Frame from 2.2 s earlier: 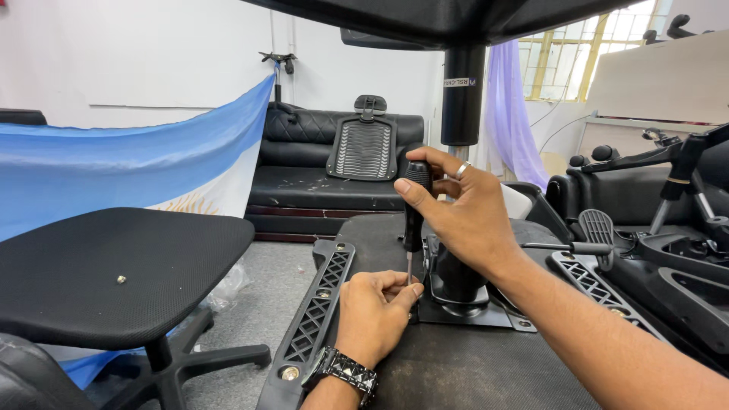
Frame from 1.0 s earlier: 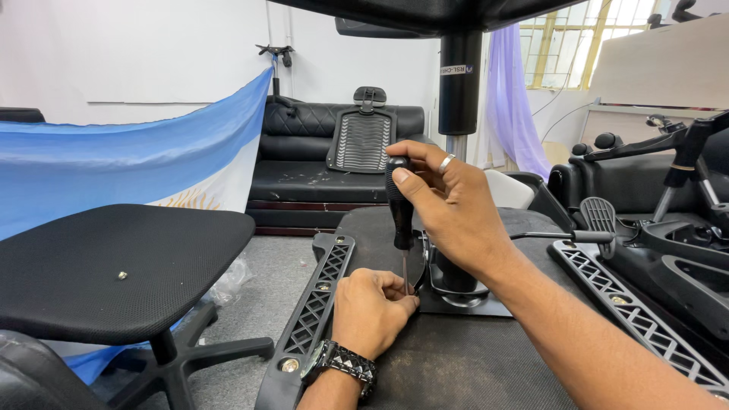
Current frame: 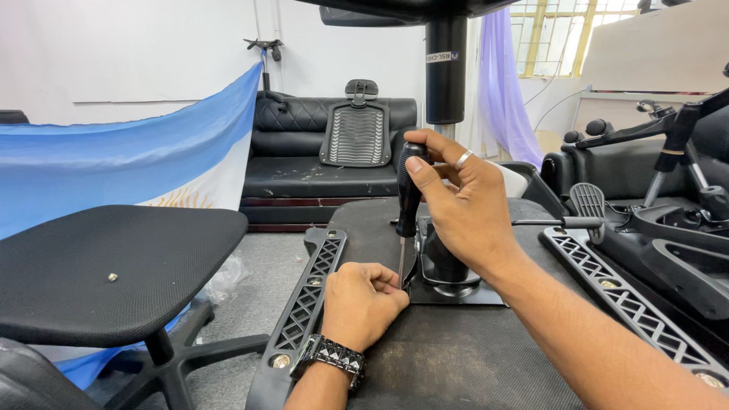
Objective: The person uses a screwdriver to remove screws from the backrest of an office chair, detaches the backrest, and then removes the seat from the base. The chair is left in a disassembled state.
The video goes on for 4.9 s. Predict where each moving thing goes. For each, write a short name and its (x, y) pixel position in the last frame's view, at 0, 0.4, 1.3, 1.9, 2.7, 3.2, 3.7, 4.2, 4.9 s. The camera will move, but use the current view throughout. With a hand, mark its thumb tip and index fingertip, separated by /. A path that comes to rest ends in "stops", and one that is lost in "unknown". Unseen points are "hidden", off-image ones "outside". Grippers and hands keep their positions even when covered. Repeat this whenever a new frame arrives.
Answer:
right hand: (406, 166)/(405, 137) (394, 169)/(394, 142) (392, 165)/(395, 143) (384, 165)/(394, 146) (402, 157)/(395, 139) (382, 171)/(387, 146) (379, 170)/(389, 143) (385, 159)/(389, 142) (387, 160)/(387, 142)

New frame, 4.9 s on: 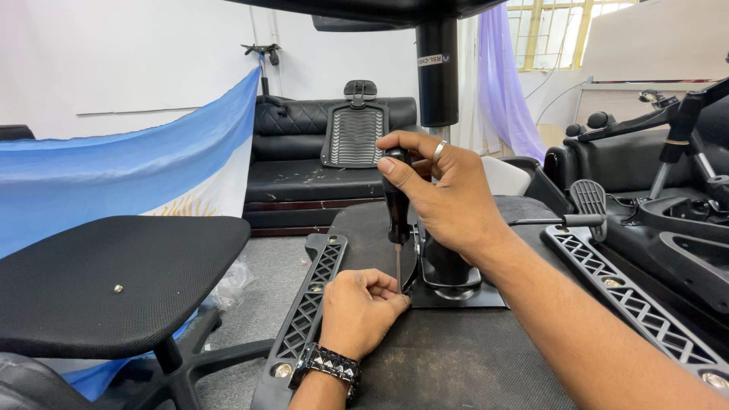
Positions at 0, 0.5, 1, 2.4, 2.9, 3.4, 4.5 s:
left hand: (404, 298)/(397, 290) (399, 300)/(397, 290) (399, 300)/(395, 288) (382, 293)/(395, 286) (403, 300)/(397, 288) stops
right hand: (382, 167)/(381, 149) (391, 165)/(396, 144) (408, 162)/(411, 137) (390, 160)/(387, 139) (389, 158)/(381, 136) (391, 155)/(386, 135) (393, 162)/(401, 137)

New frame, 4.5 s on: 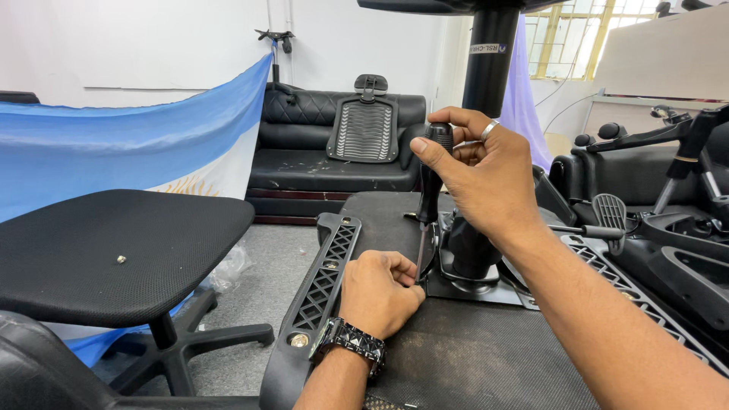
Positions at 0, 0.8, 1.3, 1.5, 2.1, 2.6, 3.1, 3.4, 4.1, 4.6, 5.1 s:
right hand: (422, 147)/(430, 123) (434, 144)/(444, 128) (427, 151)/(435, 116) (435, 151)/(435, 122) (426, 152)/(430, 127) (435, 142)/(430, 123) (435, 144)/(428, 122) (431, 153)/(436, 126) (442, 143)/(443, 122) (437, 144)/(445, 126) (456, 141)/(449, 124)

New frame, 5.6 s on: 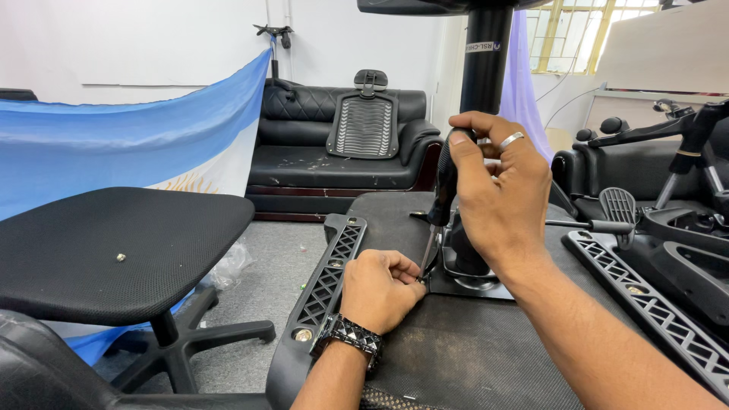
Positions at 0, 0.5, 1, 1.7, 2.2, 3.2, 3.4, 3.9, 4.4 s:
right hand: (451, 139)/(454, 128) (446, 141)/(449, 127) (435, 143)/(445, 124) (445, 143)/(442, 119) (440, 149)/(440, 119) (441, 148)/(447, 121) (436, 149)/(441, 121) (449, 143)/(441, 119) (454, 144)/(451, 124)

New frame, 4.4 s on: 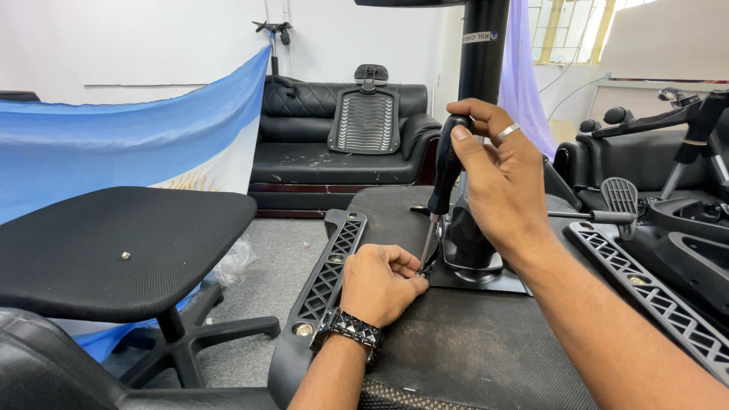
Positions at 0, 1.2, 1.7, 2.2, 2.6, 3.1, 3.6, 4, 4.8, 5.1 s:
right hand: (452, 135)/(449, 114) (447, 126)/(448, 110) (440, 131)/(439, 112) (431, 138)/(440, 111) (437, 134)/(445, 109) (431, 138)/(438, 111) (426, 139)/(433, 111) (431, 130)/(430, 111) (444, 126)/(439, 108) (435, 129)/(439, 109)

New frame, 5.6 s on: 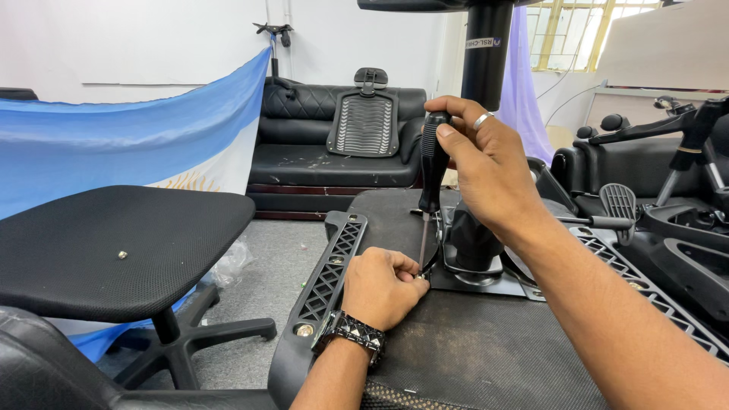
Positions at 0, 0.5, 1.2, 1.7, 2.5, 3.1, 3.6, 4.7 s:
right hand: (436, 127)/(424, 109) (440, 130)/(431, 112) (430, 137)/(439, 109) (433, 136)/(447, 108) (454, 134)/(453, 106) (436, 136)/(445, 111) (429, 138)/(437, 107) (437, 129)/(437, 107)

